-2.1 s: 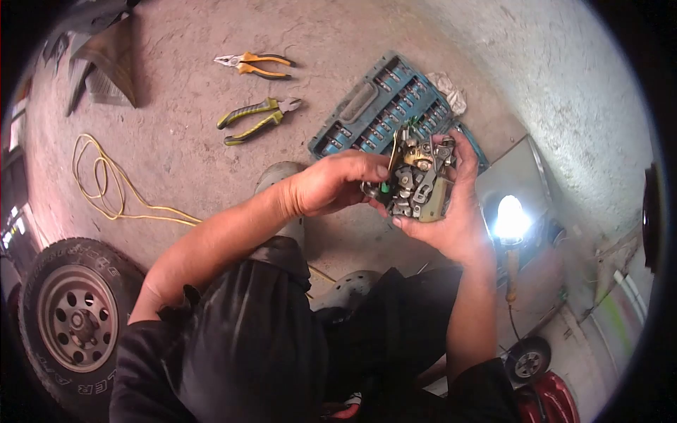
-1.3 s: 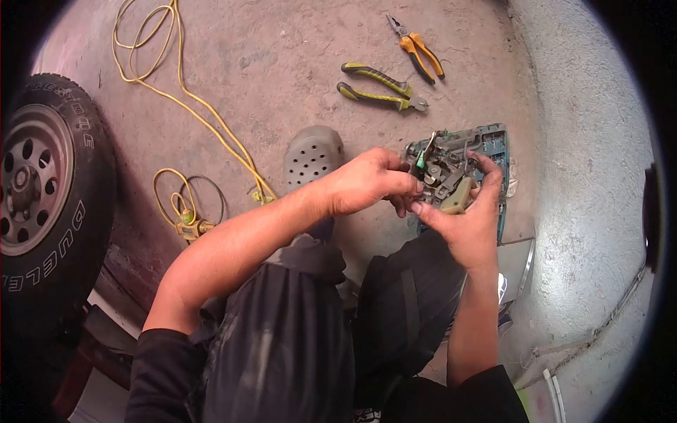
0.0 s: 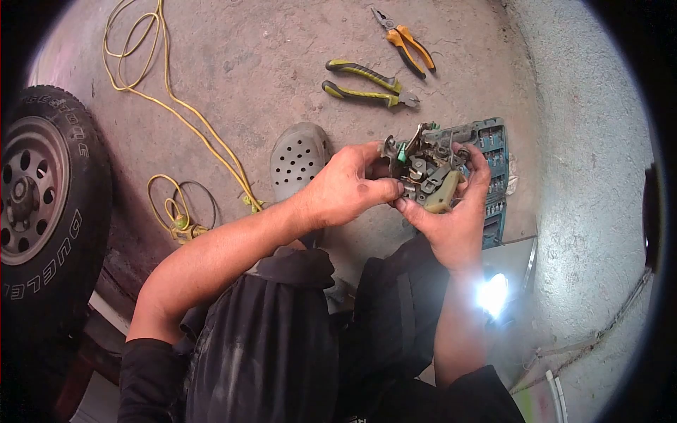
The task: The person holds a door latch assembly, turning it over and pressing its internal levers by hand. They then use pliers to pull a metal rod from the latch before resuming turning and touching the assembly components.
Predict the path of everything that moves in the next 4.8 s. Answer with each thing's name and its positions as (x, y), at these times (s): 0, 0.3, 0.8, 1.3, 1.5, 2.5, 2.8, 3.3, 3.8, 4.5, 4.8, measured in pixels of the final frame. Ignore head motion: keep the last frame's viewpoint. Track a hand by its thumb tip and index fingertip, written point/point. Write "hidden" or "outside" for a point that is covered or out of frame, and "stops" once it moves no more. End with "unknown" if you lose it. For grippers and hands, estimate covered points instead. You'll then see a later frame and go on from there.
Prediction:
metal door latch assembly: (426, 171) (432, 172) (431, 173) (429, 171) (429, 171) (442, 173) (440, 175) (434, 183) (429, 182) (426, 192) (437, 196)
left hand: (398, 189)/(396, 173) (405, 183)/(403, 175) (404, 183)/(402, 182) (399, 182)/(405, 172) (397, 181)/(406, 171) (403, 171)/(400, 179) (397, 168)/(392, 140) (394, 187)/(391, 152) (389, 186)/(386, 162) (397, 175)/(392, 167) (405, 167)/(400, 169)
right hand: (403, 198)/(464, 146) (412, 192)/(456, 156) (408, 197)/(462, 153) (403, 196)/(464, 154) (405, 195)/(478, 149) (417, 193)/(499, 154) (416, 195)/(493, 154) (404, 208)/(479, 161) (399, 226)/(472, 150) (409, 234)/(462, 157) (504, 193)/(450, 161)

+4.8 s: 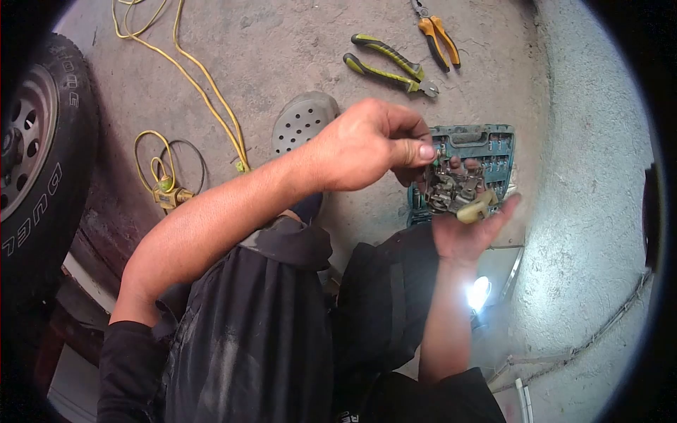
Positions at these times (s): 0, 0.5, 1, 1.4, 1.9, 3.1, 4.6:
metal door latch assembly: (455, 188) (447, 187) (440, 191) (438, 184) (446, 188) (442, 188) (444, 183)
left hand: (436, 152)/(425, 154) (431, 155)/(418, 161) (428, 162)/(412, 165) (419, 182)/(406, 152) (432, 175)/(414, 156) (430, 180)/(412, 163) (417, 186)/(410, 153)
right hand: (516, 198)/(468, 157) (487, 170)/(446, 142) (474, 168)/(434, 149) (474, 168)/(440, 146) (476, 169)/(443, 150) (475, 168)/(435, 152) (481, 166)/(446, 145)

